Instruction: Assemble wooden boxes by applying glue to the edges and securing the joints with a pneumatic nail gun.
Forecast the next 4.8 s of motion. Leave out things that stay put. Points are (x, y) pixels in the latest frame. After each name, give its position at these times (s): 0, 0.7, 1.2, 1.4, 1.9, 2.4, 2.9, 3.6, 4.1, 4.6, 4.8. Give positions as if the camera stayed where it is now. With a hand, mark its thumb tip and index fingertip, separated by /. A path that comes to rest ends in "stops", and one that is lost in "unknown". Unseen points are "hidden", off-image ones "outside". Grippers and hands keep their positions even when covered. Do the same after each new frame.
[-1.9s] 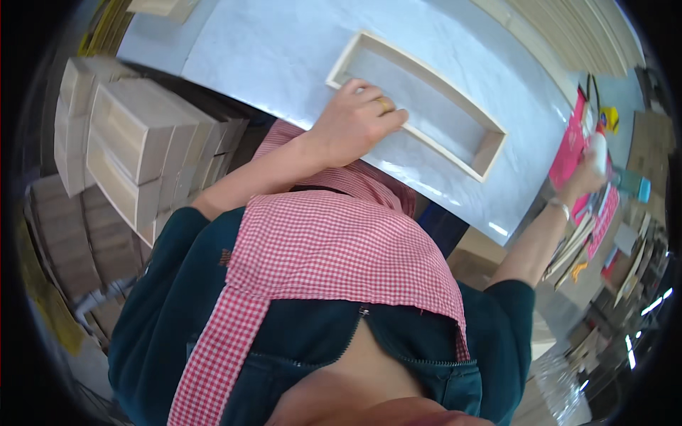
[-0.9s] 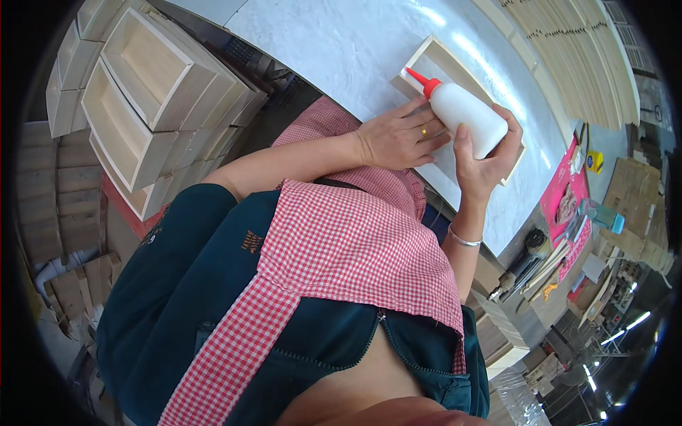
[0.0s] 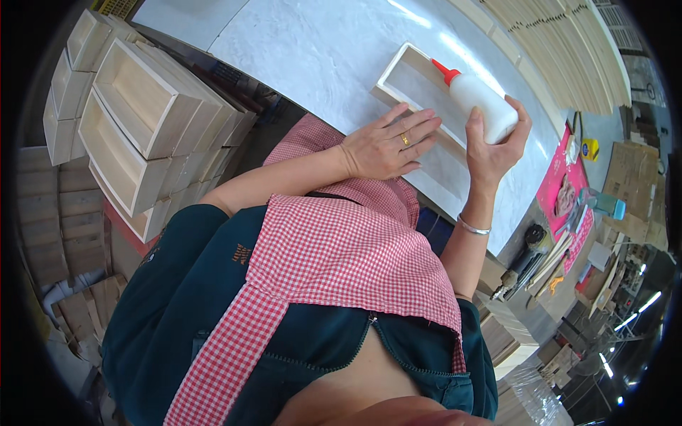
white glue bottle with red nozzle: (481, 105) (526, 174) (534, 195) (529, 209) (512, 222) (433, 138) (480, 190) (514, 235) (573, 189) (567, 188) (567, 188)
left hand: (417, 163)/(432, 139) (412, 161)/(430, 136) (411, 158)/(428, 134) (412, 157)/(429, 134) (412, 154)/(427, 132) (411, 163)/(421, 144) (414, 161)/(421, 143) (408, 160)/(418, 142) (396, 163)/(410, 146) (388, 155)/(408, 139) (390, 154)/(411, 140)
right hand: (474, 112)/(506, 99) (520, 175)/(547, 174) (527, 196)/(552, 198) (522, 209)/(548, 209) (504, 224)/(531, 220) (427, 147)/(464, 131) (473, 192)/(506, 187) (507, 235)/(530, 238) (565, 186)/(572, 202) (570, 221)/(565, 233) (544, 324)/(533, 340)

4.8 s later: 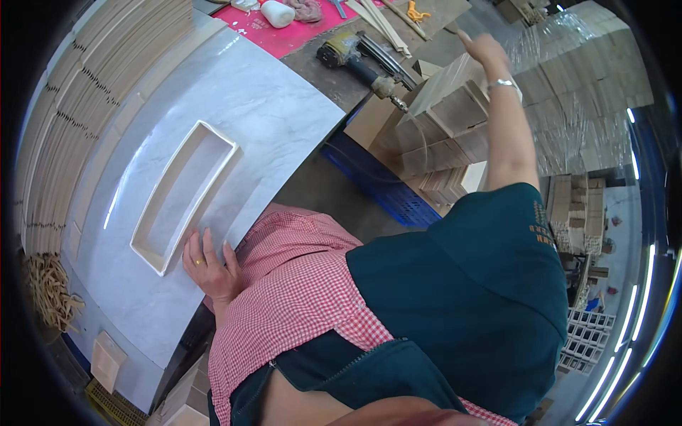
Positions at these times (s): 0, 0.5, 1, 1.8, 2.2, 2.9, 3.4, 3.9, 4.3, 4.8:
rectangular wooden box frame: (184, 197) (184, 197) (184, 197) (192, 224) (191, 226) (200, 214) (207, 207) hidden hidden hidden
thin wooden base panel: hidden (463, 8) (164, 206) (166, 212) (167, 208) (181, 193) (191, 186) (180, 201) (183, 201) (187, 198)
left hand: (224, 245)/(208, 230) (215, 243)/(209, 240) (172, 269)/(159, 270) (169, 266)/(165, 267) (169, 269)/(166, 271) (168, 278)/(162, 279) (202, 230)/(177, 225) (234, 183)/(208, 174) stops
right hand: (457, 35)/(479, 48) (458, 43)/(464, 30) (207, 175)/(152, 169) (209, 171)/(159, 173) (202, 149)/(171, 142) (252, 141)/(253, 140) (231, 128)/(227, 125) (216, 134)/(213, 130) (219, 135)/(214, 132) (258, 156)/(252, 153)

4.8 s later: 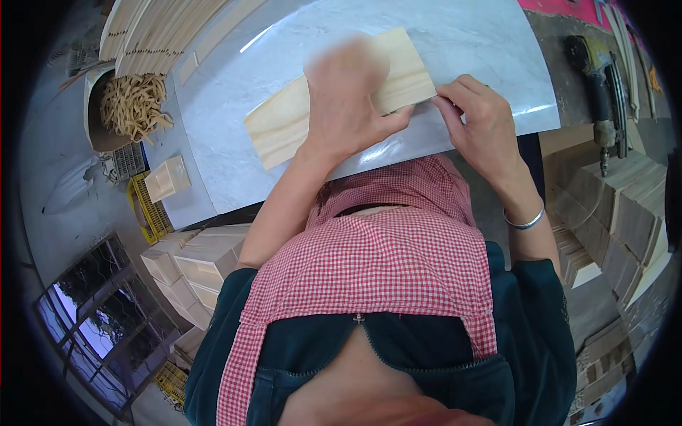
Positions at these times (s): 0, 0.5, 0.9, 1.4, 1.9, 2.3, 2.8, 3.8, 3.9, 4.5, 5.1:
pneumatic nail gun: (597, 81) (597, 81) (597, 81) (597, 81) (597, 81) (586, 68) (614, 75) (499, 84) (499, 82) (494, 69) (450, 14)
left hand: (402, 109)/(377, 83) (399, 109)/(372, 84) (407, 107)/(380, 83) (407, 104)/(380, 82) (408, 100)/(379, 82) (412, 95)/(388, 62) (417, 91)/(396, 56) (421, 92)/(401, 60) stops
right hand: (448, 103)/(443, 95) (448, 93)/(441, 83) (408, 49)/(407, 38) (436, 70)/(432, 60) (446, 98)/(442, 92) (579, 79)/(596, 68) (605, 88)/(616, 86) (493, 120)/(508, 113) (493, 116)/(507, 110) (488, 103)/(505, 106) (456, 42)/(482, 49)

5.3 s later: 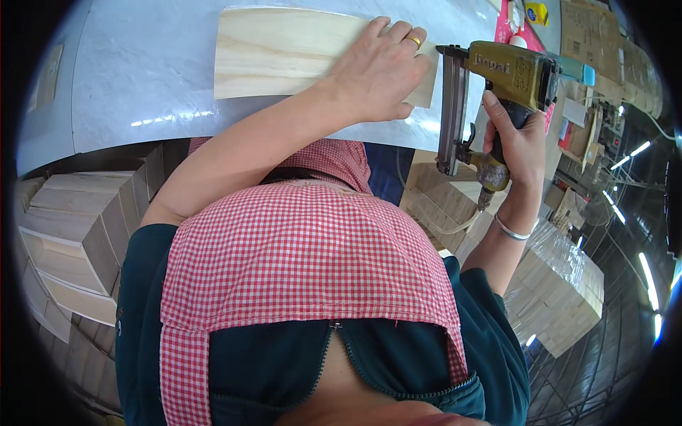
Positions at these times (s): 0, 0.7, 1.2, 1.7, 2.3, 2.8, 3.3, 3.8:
rectangular wooden box frame: hidden hidden hidden hidden (347, 41) (378, 45) (390, 76) (397, 91)
thin wooden base panel: (323, 55) (338, 52) (388, 48) (395, 49) (412, 36) (443, 40) (437, 65) (430, 75)
pneumatic nail gun: (503, 85) (506, 130) (482, 131) (486, 132) (482, 128) (496, 123) (488, 130) (486, 129)
left hand: (403, 92)/(410, 62) (273, 96)/(274, 31) (337, 88)/(344, 20) (340, 92)/(341, 21) (348, 84)/(355, 10) (383, 83)/(397, 8) (397, 99)/(415, 23) (405, 110)/(424, 34)
right hand: (486, 96)/(486, 106) (491, 139)/(492, 143) (461, 149)/(466, 148) (463, 147)/(469, 146) (458, 154)/(469, 138) (463, 152)/(472, 138) stops

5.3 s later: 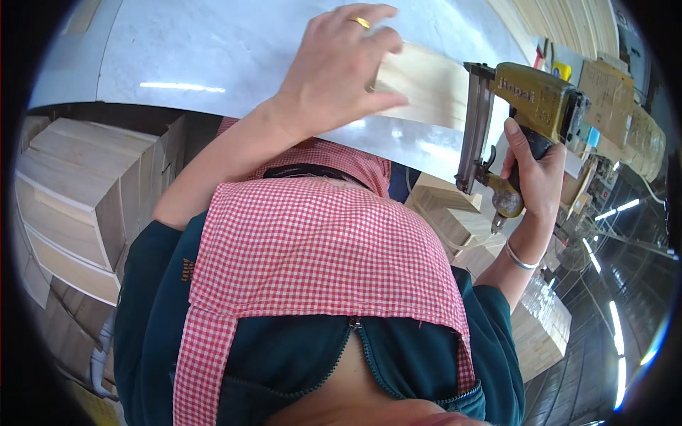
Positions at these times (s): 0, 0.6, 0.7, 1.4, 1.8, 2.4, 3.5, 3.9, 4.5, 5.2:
rectangular wooden box frame: (373, 81) (330, 57) (327, 58) (406, 75) (296, 2) (55, 321) hidden hidden hidden hidden
thin wooden base panel: (428, 85) (417, 86) (416, 88) (413, 67) outside (53, 320) hidden hidden hidden hidden
pneumatic nail gun: (525, 112) (517, 108) (516, 108) (524, 154) (488, 132) stops
left hand: (393, 91)/(401, 43) (394, 105)/(413, 74) (392, 106)/(412, 75) (366, 65)/(372, 32) (289, 34)/outside unknown
right hand: (506, 124)/(509, 129) (500, 122)/(503, 126) (499, 122)/(502, 127) (508, 165)/(519, 160) (489, 154)/(505, 151) (459, 28)/(469, 22) (474, 9)/(486, 4) outside (486, 59)/(495, 50) (343, 35)/(359, 25)

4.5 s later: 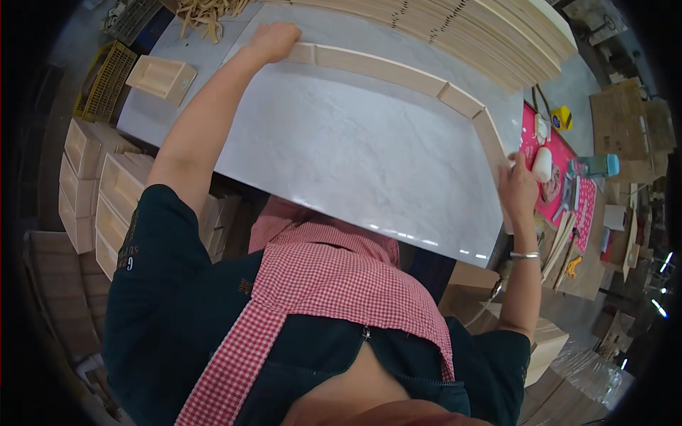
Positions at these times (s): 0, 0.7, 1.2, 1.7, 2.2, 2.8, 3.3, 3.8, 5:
pneumatic nail gun: (530, 234) (530, 234) (530, 234) (530, 234) (530, 234) (530, 234) (533, 221) (453, 249) (431, 235)
rectangular wooden box frame (foldable strip): (410, 77) (391, 141) (391, 147) (393, 147) (393, 148) (395, 141) (410, 139) (419, 131) (406, 128)
left hand: (280, 43)/(288, 40) (325, 123)/(332, 99) (332, 148)/(331, 110) (325, 169)/(327, 110) (328, 170)/(328, 113) (329, 170)/(326, 114) (348, 182)/(342, 141) (360, 187)/(348, 145) (349, 177)/(340, 141)
right hand: (506, 168)/(512, 156) (382, 177)/(393, 167) (379, 174)/(393, 171) (326, 170)/(348, 161) (323, 168)/(324, 159) (426, 184)/(437, 170) (521, 236)/(533, 239) (412, 264)/(425, 258) (381, 267)/(407, 244)

